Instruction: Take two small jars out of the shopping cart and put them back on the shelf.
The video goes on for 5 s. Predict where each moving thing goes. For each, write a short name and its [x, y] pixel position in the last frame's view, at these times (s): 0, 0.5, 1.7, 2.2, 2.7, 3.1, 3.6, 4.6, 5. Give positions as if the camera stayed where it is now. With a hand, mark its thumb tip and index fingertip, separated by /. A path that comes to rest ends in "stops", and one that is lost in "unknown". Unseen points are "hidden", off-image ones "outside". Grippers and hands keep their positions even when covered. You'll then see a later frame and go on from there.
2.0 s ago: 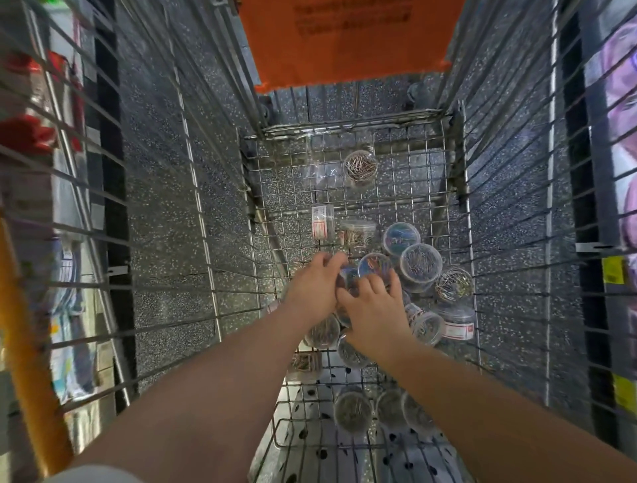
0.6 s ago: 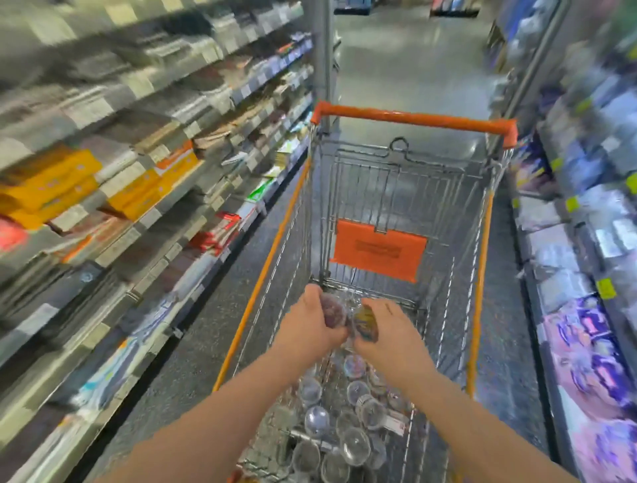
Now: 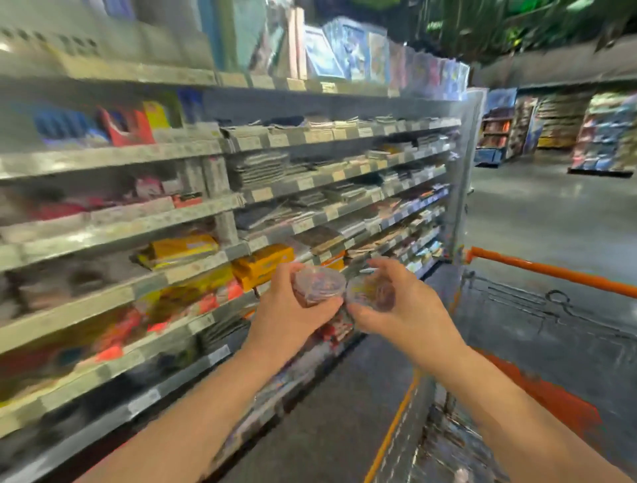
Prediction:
small clear jar of colored paper clips: [318, 286] outside outside outside outside outside outside outside outside
small clear jar of colored paper clips: [370, 293] outside outside outside outside outside outside stops
left hand: [339, 297]/[309, 265] outside outside outside outside outside outside outside outside
right hand: [340, 303]/[356, 259] outside outside outside outside outside outside outside outside

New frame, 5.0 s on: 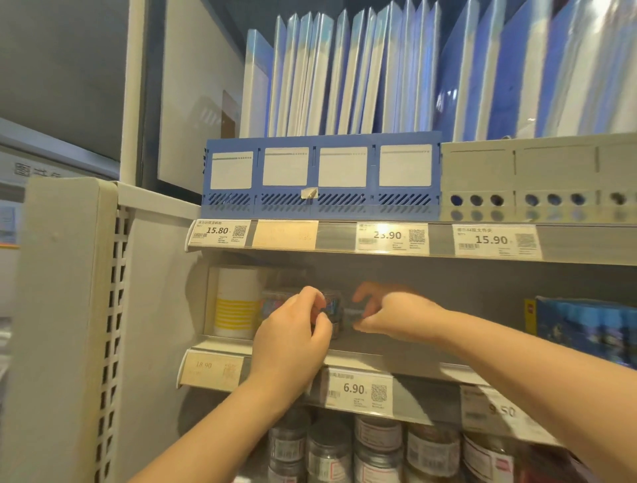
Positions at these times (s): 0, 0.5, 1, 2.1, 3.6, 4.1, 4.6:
left hand: [322, 305]/[324, 300] outside unknown
right hand: [351, 322]/[348, 300] outside unknown

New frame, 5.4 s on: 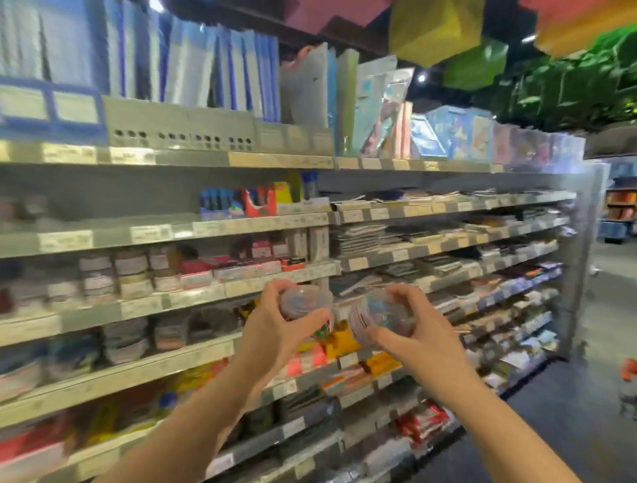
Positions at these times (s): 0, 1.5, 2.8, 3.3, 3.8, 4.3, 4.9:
small clear jar of multicolored paper clips: [306, 305] outside [4, 197] [29, 203] [26, 203] [27, 204] [38, 204]
small clear jar of colored clips with red-white label: [380, 317] [48, 221] [37, 226] stops
left hand: [327, 308]/[303, 284] [17, 198]/outside [21, 194]/outside outside outside outside [35, 193]/[42, 198]
right hand: [363, 323]/[380, 288] [29, 214]/[38, 211] [1, 208]/[2, 185] [22, 210]/[38, 200] [19, 216]/[34, 200] [19, 215]/[34, 195] [78, 193]/[76, 185]

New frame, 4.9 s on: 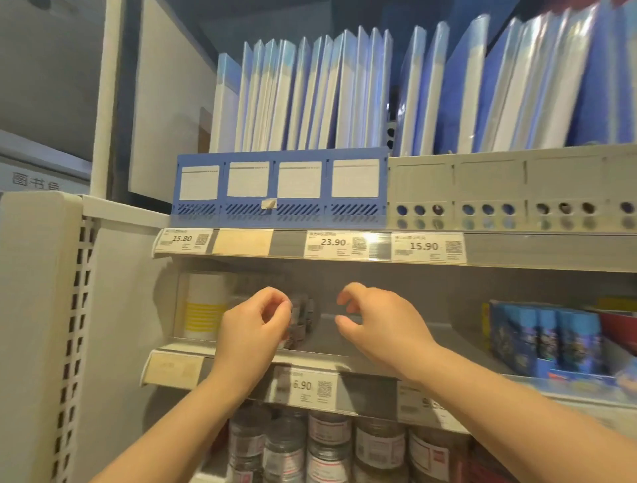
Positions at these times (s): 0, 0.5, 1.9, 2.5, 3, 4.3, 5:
left hand: [286, 305]/[292, 316] outside unknown

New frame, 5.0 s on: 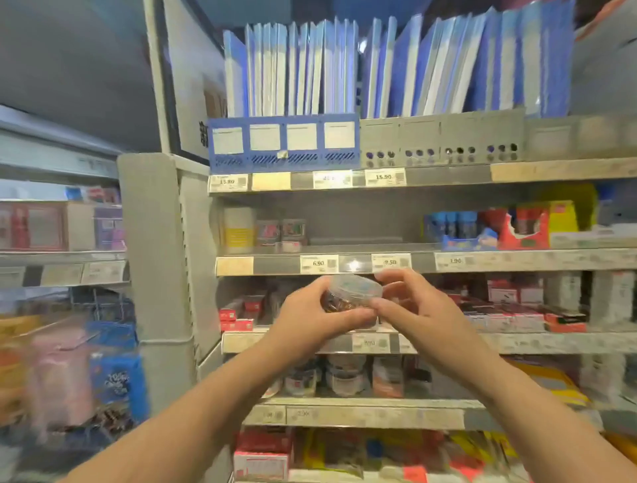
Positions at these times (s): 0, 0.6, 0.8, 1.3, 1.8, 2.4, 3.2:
small clear jar of colored pins: [351, 298] [284, 230] [274, 235] [274, 237] [275, 239] [275, 245] [278, 246]
left hand: [380, 314]/[360, 284] [300, 240]/[282, 226] [286, 242]/[268, 232] [283, 242]/[268, 224] [283, 239]/[272, 225] [280, 241]/[270, 230] [275, 233]/[259, 245]
right hand: [368, 297]/[368, 275] [291, 228]/[291, 216] [278, 232]/[279, 221] [277, 231]/[278, 226] [277, 231]/[278, 225] [277, 239]/[280, 234] [291, 245]/[305, 244]

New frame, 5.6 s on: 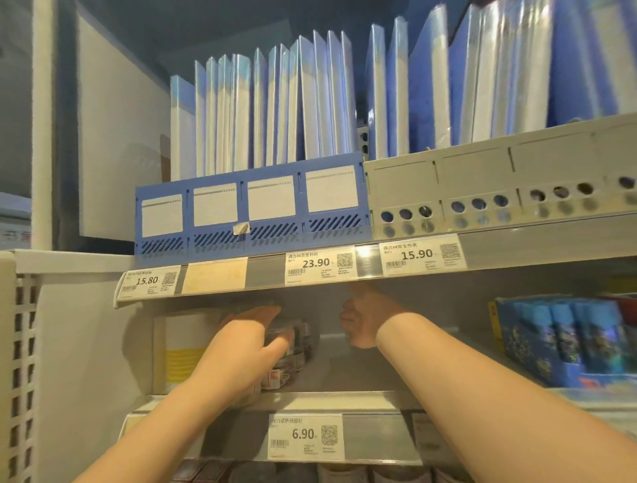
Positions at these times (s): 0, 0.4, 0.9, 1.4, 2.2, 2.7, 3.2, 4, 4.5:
left hand: [289, 326]/[278, 326] [294, 333]/[275, 322] [342, 410]/[331, 339] unknown
right hand: [348, 297]/[341, 309] [358, 297]/[342, 314] [370, 368]/[352, 359] unknown

